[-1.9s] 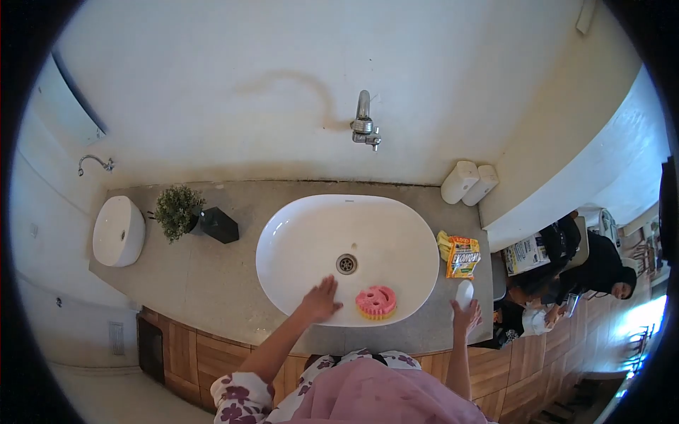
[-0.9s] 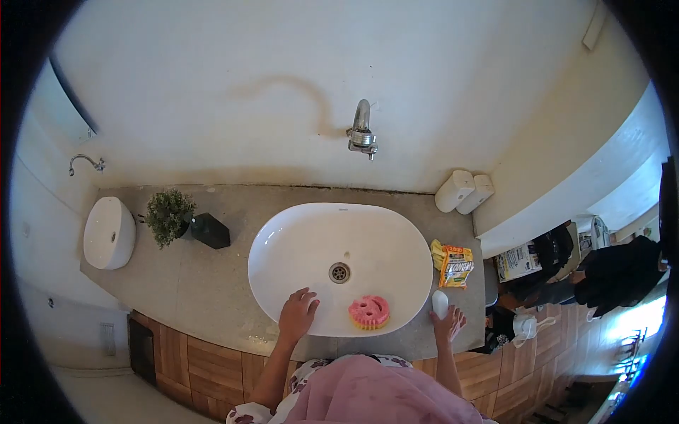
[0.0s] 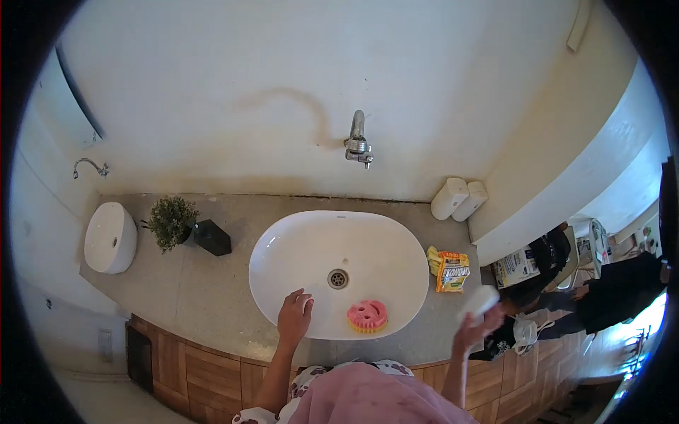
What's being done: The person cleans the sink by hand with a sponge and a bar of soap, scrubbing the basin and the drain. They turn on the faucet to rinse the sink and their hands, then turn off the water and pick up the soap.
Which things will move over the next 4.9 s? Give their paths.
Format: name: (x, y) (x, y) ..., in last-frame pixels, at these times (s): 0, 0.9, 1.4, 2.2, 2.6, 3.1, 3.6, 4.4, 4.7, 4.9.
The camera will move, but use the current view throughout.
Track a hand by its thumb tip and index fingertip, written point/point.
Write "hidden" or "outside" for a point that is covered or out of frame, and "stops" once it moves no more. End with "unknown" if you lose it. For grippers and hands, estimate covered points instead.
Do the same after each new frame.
white soap bar: (478, 304) (496, 301) (449, 311) (438, 315) stops
pink and yellow smiley sponge: (367, 316) (367, 316) (367, 316) (367, 316) (362, 315) (365, 284) (329, 294) (301, 260) (319, 327) (356, 315)
left hand: (311, 301)/(308, 296) (310, 301)/(308, 296) (310, 300)/(308, 297) (310, 300)/(308, 296) (327, 301)/(320, 285) (331, 280)/(323, 254) (296, 279)/(301, 265) (270, 293)/(277, 280) (264, 293)/(266, 271) (258, 294)/(240, 271)
right hand: (467, 311)/(491, 306) (484, 306)/(509, 303) (443, 319)/(460, 317) (441, 315)/(458, 313) (360, 319)/(357, 300) (361, 292)/(357, 282) (327, 299)/(322, 292) (302, 260)/(298, 256) (322, 332)/(311, 323) (360, 318)/(352, 312)

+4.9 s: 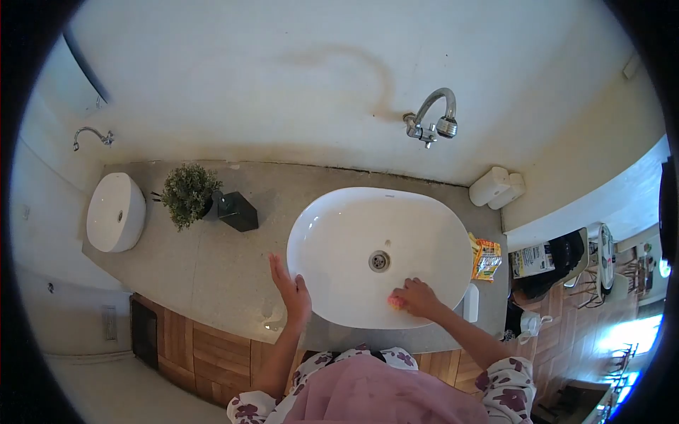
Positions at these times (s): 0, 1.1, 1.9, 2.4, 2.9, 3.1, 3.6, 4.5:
pink and yellow smiley sponge: (400, 302) (414, 284) stops
right hand: (402, 304)/(393, 298) (411, 284)/(412, 271) (425, 137)/(427, 127) (397, 202)/(390, 205) (387, 195)/(379, 194) (380, 194)/(370, 192) (393, 242)/(381, 246) (397, 259)/(390, 261)

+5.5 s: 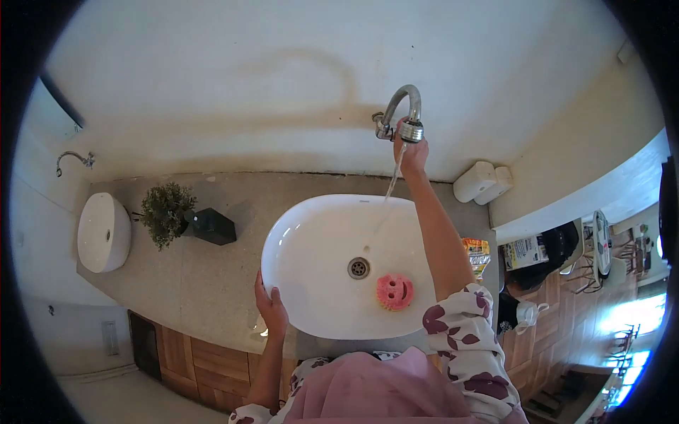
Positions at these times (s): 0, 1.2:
left hand: (275, 290)/(262, 271) (328, 261)/(319, 236)
right hand: (399, 134)/(404, 121) (412, 314)/(412, 306)

